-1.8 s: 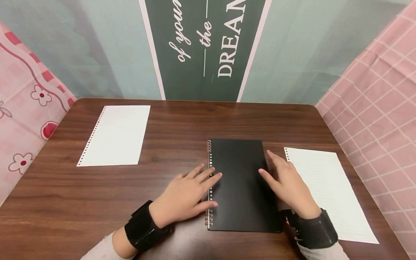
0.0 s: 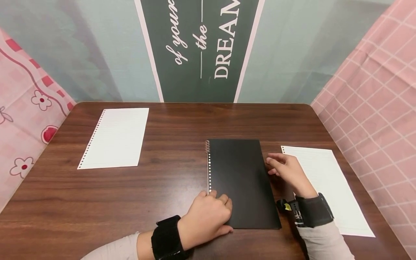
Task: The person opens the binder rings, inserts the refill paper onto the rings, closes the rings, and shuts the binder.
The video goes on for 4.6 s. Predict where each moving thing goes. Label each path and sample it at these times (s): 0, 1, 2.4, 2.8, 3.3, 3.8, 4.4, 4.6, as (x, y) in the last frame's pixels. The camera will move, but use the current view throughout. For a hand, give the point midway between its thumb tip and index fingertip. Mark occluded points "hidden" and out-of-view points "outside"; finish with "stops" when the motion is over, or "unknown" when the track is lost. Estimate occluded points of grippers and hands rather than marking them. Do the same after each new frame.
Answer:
black ring binder notebook: (240, 183) (241, 183) (240, 178) (238, 173) (234, 170) (229, 169) (223, 172) (221, 173)
left hand: (235, 220) (231, 224) (237, 221) (240, 215) (235, 213) (223, 210) (206, 203) (198, 203)
right hand: (273, 157) (274, 157) (272, 156) (270, 150) (262, 139) (247, 132) (227, 141) (223, 143)

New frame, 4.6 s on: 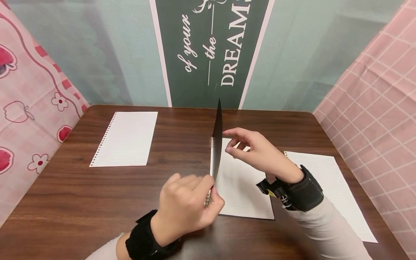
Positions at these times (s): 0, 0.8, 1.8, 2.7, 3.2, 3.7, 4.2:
black ring binder notebook: (229, 170) (224, 170) (220, 171) (214, 173) stops
left hand: (209, 194) (189, 187) (176, 185) (160, 189) (153, 192) (148, 195) (146, 199)
right hand: (230, 143) (235, 143) (251, 161) (251, 164) unknown

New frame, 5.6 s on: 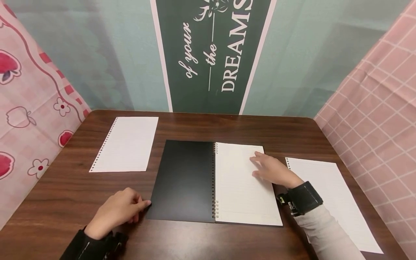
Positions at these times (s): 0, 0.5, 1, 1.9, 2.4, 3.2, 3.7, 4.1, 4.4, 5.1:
left hand: (146, 212) (168, 182) (202, 156) (220, 139) (217, 141) (217, 144) (216, 148) (217, 154) stops
right hand: (257, 165) (255, 148) (235, 142) (223, 138) (222, 143) (223, 145) (224, 146) (226, 153) (224, 154) (224, 146)

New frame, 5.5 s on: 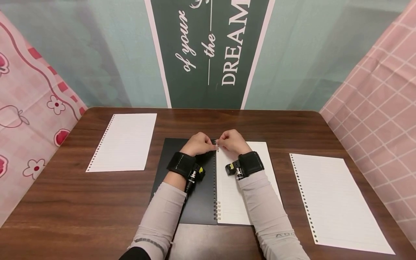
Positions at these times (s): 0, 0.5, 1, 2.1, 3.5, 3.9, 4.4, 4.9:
left hand: (216, 150) (217, 151) (216, 151) (212, 150) (209, 149) (209, 153) (205, 168) (211, 192)
right hand: (223, 143) (223, 143) (223, 144) (225, 144) (229, 147) (231, 152) (233, 167) (233, 185)

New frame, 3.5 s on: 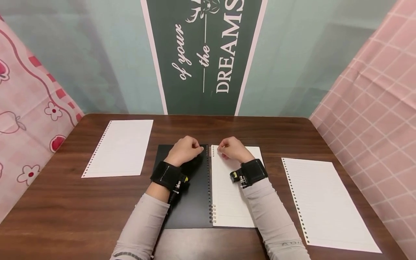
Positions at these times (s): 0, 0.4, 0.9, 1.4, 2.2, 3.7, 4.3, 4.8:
left hand: (204, 153) (204, 157) (200, 172) (206, 194) (211, 206) (210, 205) (207, 210) (207, 219)
right hand: (223, 151) (225, 155) (227, 170) (227, 187) (223, 206) (220, 206) (226, 207) (224, 220)

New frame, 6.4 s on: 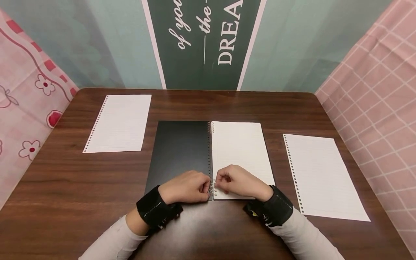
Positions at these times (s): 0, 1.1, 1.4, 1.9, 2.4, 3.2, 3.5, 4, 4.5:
left hand: (208, 199) (210, 196) (209, 196) (208, 197) (209, 197) (208, 196) (216, 189) (229, 183) (243, 187)
right hand: (223, 189) (223, 187) (225, 187) (225, 187) (226, 187) (235, 179) (247, 174) (262, 172) (277, 171)

